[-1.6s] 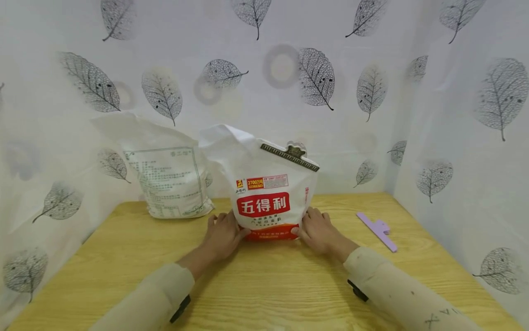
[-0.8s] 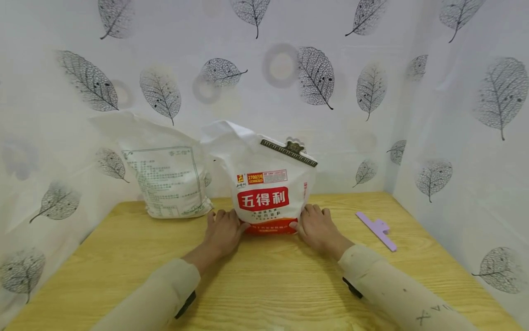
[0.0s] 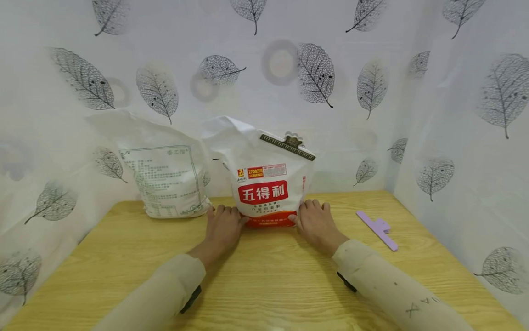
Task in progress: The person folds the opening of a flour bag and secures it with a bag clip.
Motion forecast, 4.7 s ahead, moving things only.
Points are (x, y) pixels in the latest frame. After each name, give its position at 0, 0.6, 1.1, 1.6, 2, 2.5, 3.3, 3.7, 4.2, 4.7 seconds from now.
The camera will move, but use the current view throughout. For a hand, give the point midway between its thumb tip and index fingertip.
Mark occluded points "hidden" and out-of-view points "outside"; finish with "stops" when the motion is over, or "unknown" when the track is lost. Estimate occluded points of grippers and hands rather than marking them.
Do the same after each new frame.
white flour bag with red label and metal clip: (264, 176) (264, 173) (264, 170) (263, 168) stops
left hand: (242, 217) (242, 215) (242, 214) (241, 210) (242, 208) (242, 206) (244, 206) (234, 212) (226, 218) (217, 215)
right hand: (296, 211) (295, 207) (295, 206) (294, 204) (293, 204) (293, 201) (293, 210) (286, 209) (278, 210) (271, 213)

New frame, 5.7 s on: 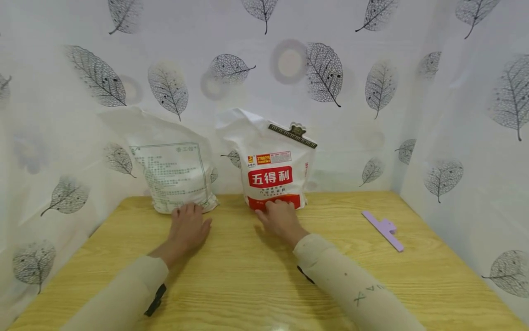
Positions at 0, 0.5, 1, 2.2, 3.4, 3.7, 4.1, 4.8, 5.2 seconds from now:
white flour bag with green print: (171, 164) (171, 164) (171, 164) (171, 164) (171, 162) (172, 163) (172, 164) (174, 171) (174, 175)
left hand: (204, 216) (196, 216) (188, 215) (168, 214) (166, 201) (168, 202) (168, 207) (168, 213) (167, 219)
right hand: (261, 214) (255, 216) (249, 217) (222, 215) (207, 212) (207, 212) (208, 206) (206, 213) (210, 218)

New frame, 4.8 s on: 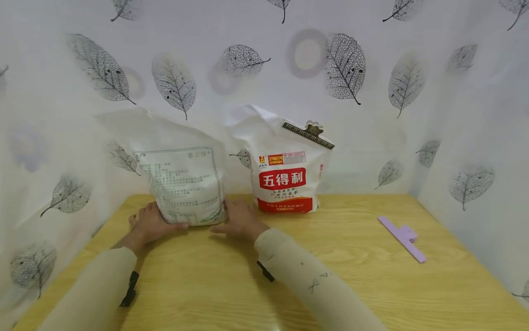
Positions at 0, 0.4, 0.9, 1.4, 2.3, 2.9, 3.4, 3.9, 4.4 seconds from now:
white flour bag with green print: (180, 170) (181, 174) (181, 174) (181, 175) (183, 177) (185, 178) (187, 179) (188, 181) (190, 182)
left hand: (174, 214) (173, 220) (174, 218) (176, 218) (179, 219) (182, 222) (185, 224) (186, 225) (189, 228)
right hand: (213, 215) (218, 220) (218, 220) (219, 222) (223, 224) (224, 225) (226, 225) (228, 229) (229, 232)

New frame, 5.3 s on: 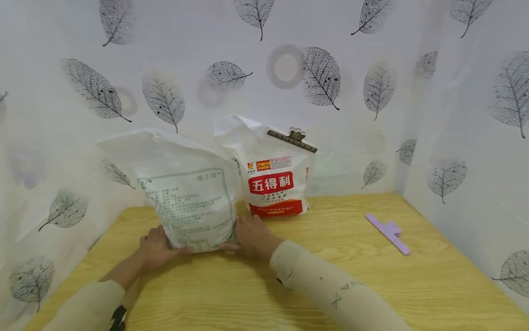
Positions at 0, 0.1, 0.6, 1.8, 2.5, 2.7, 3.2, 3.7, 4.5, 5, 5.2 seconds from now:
white flour bag with green print: (188, 193) (189, 194) (196, 195) (211, 196) (223, 197) (226, 197) (234, 198) (241, 198) (256, 196) (266, 196) (270, 196)
left hand: (187, 238) (188, 238) (194, 240) (206, 241) (215, 242) (217, 242) (223, 244) (229, 244) (240, 244) (251, 245) (255, 245)
right hand: (225, 239) (225, 238) (227, 234) (246, 239) (255, 239) (256, 239) (262, 239) (270, 238) (283, 239) (294, 239) (299, 239)

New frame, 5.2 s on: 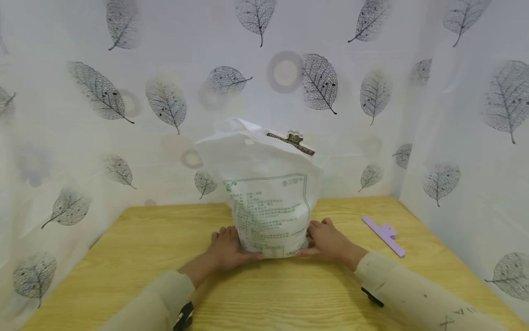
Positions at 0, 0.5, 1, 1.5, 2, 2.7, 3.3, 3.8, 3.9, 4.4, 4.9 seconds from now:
purple plastic bag clip: (385, 234) (385, 234) (385, 234) (385, 234) (385, 234) (385, 234) (385, 234) (385, 236) (385, 236) (371, 220) (345, 185)
left hand: (253, 245) (239, 221) (219, 182) (219, 135) (268, 146) (262, 156) (276, 164) (267, 159) stops
right hand: (296, 240) (305, 229) (319, 198) (316, 182) (313, 188) (325, 199) (372, 213) (390, 234) (389, 234) (370, 213) (350, 184)

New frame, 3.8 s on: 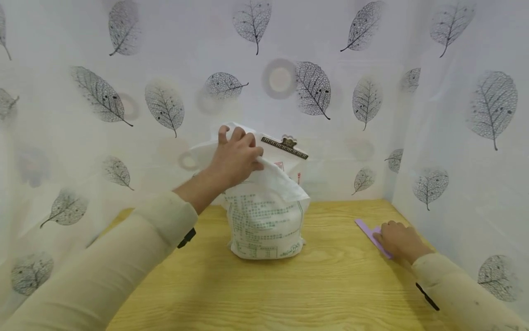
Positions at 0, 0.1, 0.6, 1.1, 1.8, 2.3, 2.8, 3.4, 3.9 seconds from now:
purple plastic bag clip: (374, 237) (374, 237) (360, 222) (333, 188) (305, 185) (292, 171) (294, 186) (277, 175) (275, 173)
left hand: (261, 162) (262, 163) (261, 160) (261, 161) (261, 161) (263, 160) (260, 160) (257, 152) (248, 147)
right hand: (381, 236) (380, 236) (361, 215) (341, 187) (313, 184) (303, 168) (301, 181) (286, 173) (285, 172)

